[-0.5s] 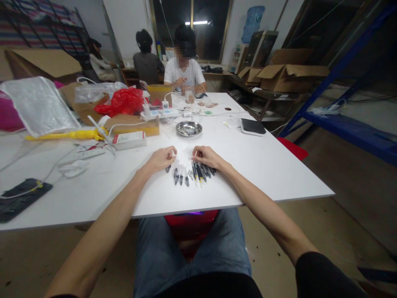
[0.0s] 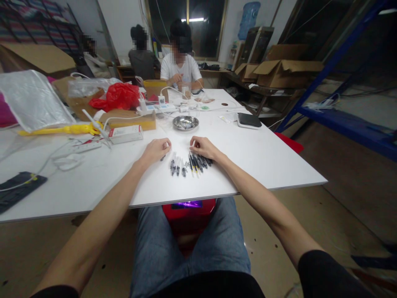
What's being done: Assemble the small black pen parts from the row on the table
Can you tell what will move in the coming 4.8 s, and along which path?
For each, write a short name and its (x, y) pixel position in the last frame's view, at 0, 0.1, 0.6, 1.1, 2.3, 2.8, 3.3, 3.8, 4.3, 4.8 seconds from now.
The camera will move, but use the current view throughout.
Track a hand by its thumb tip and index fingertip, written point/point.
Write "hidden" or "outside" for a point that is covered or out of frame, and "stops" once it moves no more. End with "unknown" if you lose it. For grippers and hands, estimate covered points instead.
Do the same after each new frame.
clear pen barrel with black grip: (164, 156) (164, 156) hidden hidden hidden (179, 140) (177, 142) (177, 140) (181, 141) (181, 141)
thin black pen refill: hidden hidden hidden hidden (195, 133) (193, 133) (193, 132) (186, 137) stops
left hand: (169, 148)/(171, 148) (169, 147)/(170, 148) (172, 147)/(170, 145) (169, 148)/(172, 144) (186, 138)/(187, 137) (182, 141)/(183, 140) (183, 139)/(182, 141) (183, 140)/(183, 142) (185, 142)/(186, 141) (182, 139)/(182, 144)
right hand: (191, 149)/(191, 147) (191, 150)/(192, 149) (190, 150)/(194, 151) (193, 147)/(194, 150) (196, 125)/(196, 129) (202, 127)/(201, 130) (200, 126)/(199, 131) (187, 135)/(190, 139) (185, 137)/(191, 149) (184, 140)/(186, 140)

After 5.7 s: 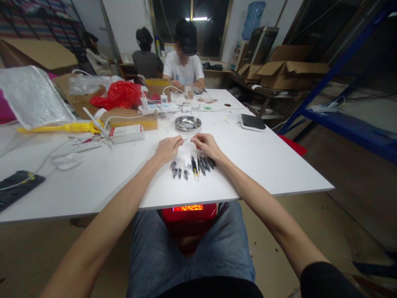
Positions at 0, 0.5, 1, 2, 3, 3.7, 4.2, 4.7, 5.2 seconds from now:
right hand: (189, 139)/(192, 144) (191, 140)/(194, 145) (191, 143)/(192, 147) (201, 157)/(198, 156) (190, 166)/(189, 166) (190, 146)/(190, 146) (195, 140)/(199, 140) (188, 143)/(186, 145) (189, 144)/(187, 144)

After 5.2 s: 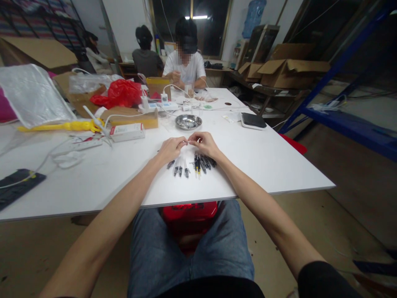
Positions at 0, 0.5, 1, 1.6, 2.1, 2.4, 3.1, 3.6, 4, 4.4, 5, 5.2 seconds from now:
black pen upper casing: (213, 162) (213, 162) (213, 162) (213, 162) (213, 162) (213, 162) (213, 162) (218, 149) (193, 131) (193, 138) stops
right hand: (189, 143)/(188, 143) (189, 141)/(189, 142) (191, 142)/(189, 142) (186, 139)/(192, 142) (189, 140)/(190, 142) (186, 137)/(191, 144) (210, 152)/(208, 148) (218, 159)/(212, 145) (196, 131)/(193, 133) (195, 134)/(194, 137) stops

